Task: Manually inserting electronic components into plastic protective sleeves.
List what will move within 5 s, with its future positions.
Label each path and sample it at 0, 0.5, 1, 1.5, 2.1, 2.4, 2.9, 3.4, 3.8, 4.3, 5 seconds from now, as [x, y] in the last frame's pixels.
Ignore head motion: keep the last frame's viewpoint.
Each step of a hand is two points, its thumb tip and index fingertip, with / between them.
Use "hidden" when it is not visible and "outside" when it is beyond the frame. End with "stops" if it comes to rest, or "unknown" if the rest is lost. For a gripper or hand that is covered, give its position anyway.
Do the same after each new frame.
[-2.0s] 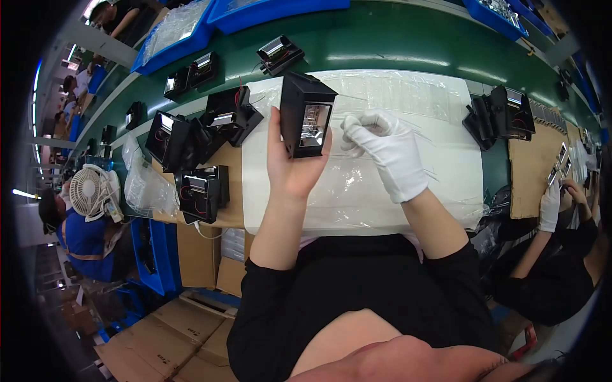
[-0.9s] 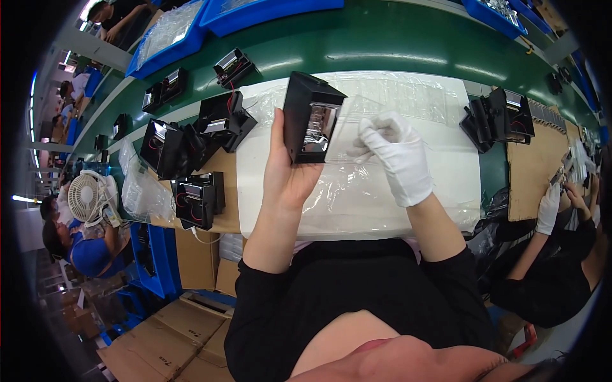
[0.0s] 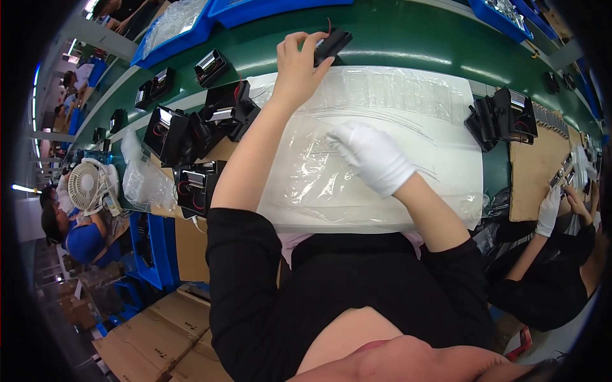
black plastic lamp housing: [330, 46] [177, 83] stops
black plastic lamp housing: [228, 103] [228, 103] [229, 99] [234, 106] [322, 139] [327, 136] [334, 118] [300, 53] stops
clear rectangular pane: hidden hidden [329, 106] [353, 113] [348, 122] [349, 119] [344, 124] hidden hidden hidden hidden
clear rectangular pane: hidden hidden hidden hidden hidden hidden hidden hidden [328, 152] [359, 129] [412, 92]
crinkled clear plastic film: [330, 181] [343, 195] [350, 206] [350, 206] [350, 206] [350, 206] [350, 206] [350, 206] [347, 186] [366, 198] [406, 183]
left hand: [328, 58]/[319, 46] [326, 203]/[315, 189] [256, 117]/[231, 94] [260, 115]/[209, 89] [331, 165]/[274, 149] [336, 161]/[270, 146] [350, 152]/[343, 129] [306, 189]/[295, 176] [322, 180]/[316, 175] [330, 187]/[329, 179] [404, 215]/[406, 183]
right hand: [333, 144]/[337, 137] [322, 143]/[327, 130] [348, 104]/[341, 96] [357, 113]/[353, 108] [354, 119]/[351, 119] [356, 116]/[355, 117] [342, 134]/[352, 124] [346, 89]/[341, 73] [341, 161]/[340, 144] [342, 167]/[337, 159] [433, 101]/[417, 87]

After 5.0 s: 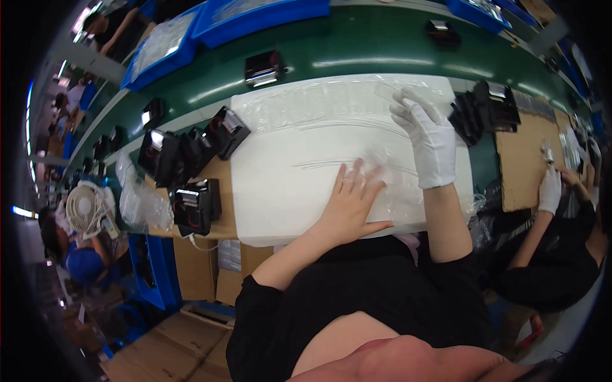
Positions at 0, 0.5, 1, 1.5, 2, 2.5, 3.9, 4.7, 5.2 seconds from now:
black plastic lamp housing: [443, 33] [443, 33] [443, 33] [398, 26] [390, 67] [384, 113] [390, 92] [242, 63] [242, 63]
clear rectangular pane: [390, 95] [460, 180] [499, 252] [493, 182] [470, 152] [405, 126] hidden hidden hidden
crinkled clear plastic film: [392, 186] [466, 192] [474, 254] hidden hidden hidden hidden hidden hidden
clear plastic sleeve of panes: [339, 100] [339, 100] [339, 100] [339, 100] [339, 100] [339, 100] [339, 100] [339, 100] [352, 130]
left hand: [395, 218]/[394, 186] [445, 213]/[452, 206] [455, 260]/[454, 257] [384, 41]/[387, 27] [354, 63]/[366, 64] [356, 102]/[381, 115] [362, 101]/[371, 98] [346, 116]/[339, 80] [339, 131]/[349, 119]
right hand: [412, 101]/[395, 90] [492, 211]/[510, 182] [505, 250]/[509, 242] [496, 184]/[492, 181] [467, 154]/[472, 143] [408, 116]/[410, 114] [385, 126]/[394, 122] [380, 145]/[381, 128] [405, 129]/[402, 111]

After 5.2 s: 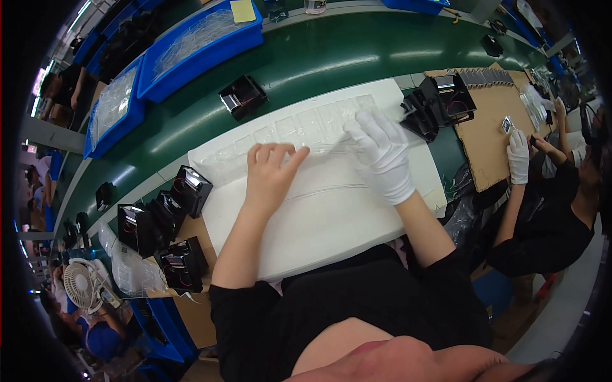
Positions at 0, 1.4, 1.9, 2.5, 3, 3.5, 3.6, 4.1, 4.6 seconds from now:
clear plastic sleeve of panes: [311, 153] [309, 196] [306, 193] [313, 191] [319, 191] [324, 190] [328, 190] [342, 180] [342, 182]
left hand: [296, 162]/[302, 149] [366, 225]/[372, 188] [356, 202]/[348, 170] [360, 205]/[350, 177] [331, 213]/[327, 190] [333, 226]/[333, 197] [328, 226]/[329, 199] [290, 214]/[276, 178] [287, 213]/[266, 171]
right hand: [359, 145]/[351, 129] [373, 162]/[369, 156] [369, 188]/[376, 177] [399, 198]/[410, 186] [399, 190]/[415, 182] [331, 183]/[332, 172] [328, 181]/[331, 172] [309, 186]/[316, 182] [290, 189]/[291, 189]

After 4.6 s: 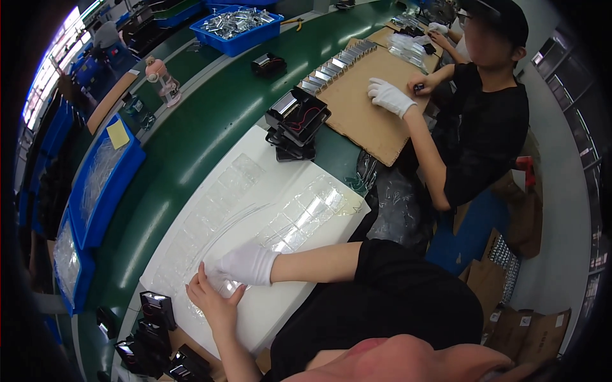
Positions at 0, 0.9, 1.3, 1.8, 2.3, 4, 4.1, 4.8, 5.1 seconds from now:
black plastic lamp housing: [269, 66] [269, 66] [269, 66] [269, 66] [269, 66] [269, 66] [269, 66] [153, 179] [141, 189]
clear plastic sleeve of panes: [277, 234] [266, 256] [271, 256] [279, 258] [271, 261] [260, 259] stops
left hand: [240, 290]/[202, 266] [234, 311]/[198, 295] [231, 321]/[227, 314] [232, 329]/[229, 325] [233, 325]/[229, 322] [251, 308]/[208, 311] [250, 308]/[208, 311] [166, 185]/[154, 173] [154, 183]/[147, 181]
right hand: [227, 271]/[229, 270] [237, 307]/[231, 307] [250, 304]/[248, 291] [294, 257]/[298, 242] [223, 306]/[221, 296] [212, 288]/[201, 285] [210, 285]/[199, 281] [197, 225]/[200, 227] [198, 216]/[199, 218]

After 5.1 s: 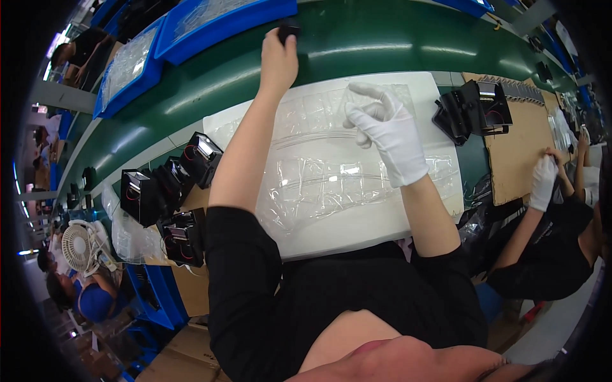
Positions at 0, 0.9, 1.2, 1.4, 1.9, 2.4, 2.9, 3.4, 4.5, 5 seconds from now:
black plastic lamp housing: [287, 33] [269, 140] [279, 138] [263, 106] [239, 95] stops
black plastic lamp housing: [489, 107] [489, 107] [489, 107] [489, 107] [489, 107] [489, 107] [489, 107] [489, 107] [424, 102] [381, 129]
clear rectangular pane: [352, 107] [310, 127] [309, 129] hidden hidden hidden hidden hidden hidden hidden
clear rectangular pane: hidden hidden hidden hidden hidden hidden hidden hidden [468, 145] [419, 130]
clear plastic sleeve of panes: [349, 180] [349, 180] [349, 180] [349, 180] [339, 179] [342, 181] [342, 183] [349, 182] [372, 201] [372, 201]
left hand: [299, 40]/[289, 33] [251, 88]/[291, 99] [258, 88]/[293, 97] [263, 75]/[263, 72] [322, 231]/[330, 213] [318, 221]/[328, 208] [406, 230]/[426, 208] [404, 235]/[427, 217] [414, 95]/[409, 77] [353, 93]/[378, 107]
right hand: [351, 105]/[345, 107] [319, 97]/[308, 123] [309, 113]/[307, 126] [317, 142]/[324, 129] [391, 198]/[390, 186] [427, 188]/[426, 183] [446, 183]/[443, 164] [447, 190]/[443, 164] [472, 157]/[473, 144] [419, 137]/[416, 133]

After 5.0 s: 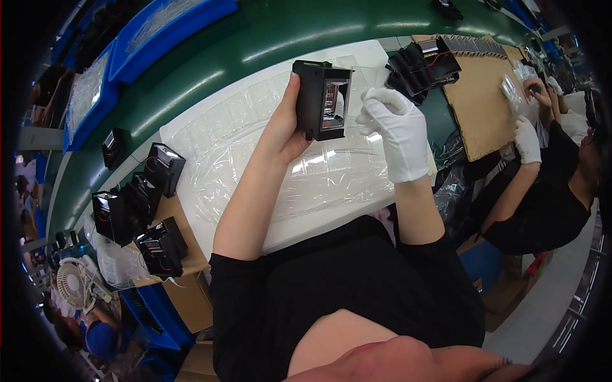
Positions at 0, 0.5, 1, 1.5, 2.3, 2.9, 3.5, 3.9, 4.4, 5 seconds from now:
black plastic lamp housing: [321, 100] [332, 99] [273, 38] [158, 95] stops
black plastic lamp housing: [437, 60] [437, 60] [437, 60] [437, 60] [442, 60] [340, 93] [311, 65] [246, 46] stops
black plastic lamp housing: [447, 9] [447, 9] [447, 9] [447, 9] [447, 9] [447, 9] [447, 9] [447, 9] [447, 9] [321, 4]
clear rectangular pane: [364, 94] [356, 109] hidden hidden hidden hidden hidden hidden hidden hidden
clear plastic sleeve of panes: [306, 172] [306, 172] [306, 172] [312, 163] [316, 170] [316, 170] [316, 170] [316, 170] [308, 150] [311, 160]
left hand: [288, 72]/[321, 82] [302, 74]/[326, 84] [296, 51]/[286, 33] [367, 193]/[377, 181] [440, 93]/[448, 79] [320, 68]/[345, 82] [306, 61]/[295, 63] [334, 139]/[342, 118] [346, 182]/[365, 173] [299, 35]/[302, 13]
right hand: [364, 100]/[362, 98] [362, 106]/[358, 104] [407, 140]/[404, 130] [401, 154]/[394, 131] [482, 123]/[487, 110] [386, 107]/[383, 105] [360, 116]/[362, 116] [373, 163]/[369, 142] [404, 122]/[400, 104] [387, 118]/[382, 108]

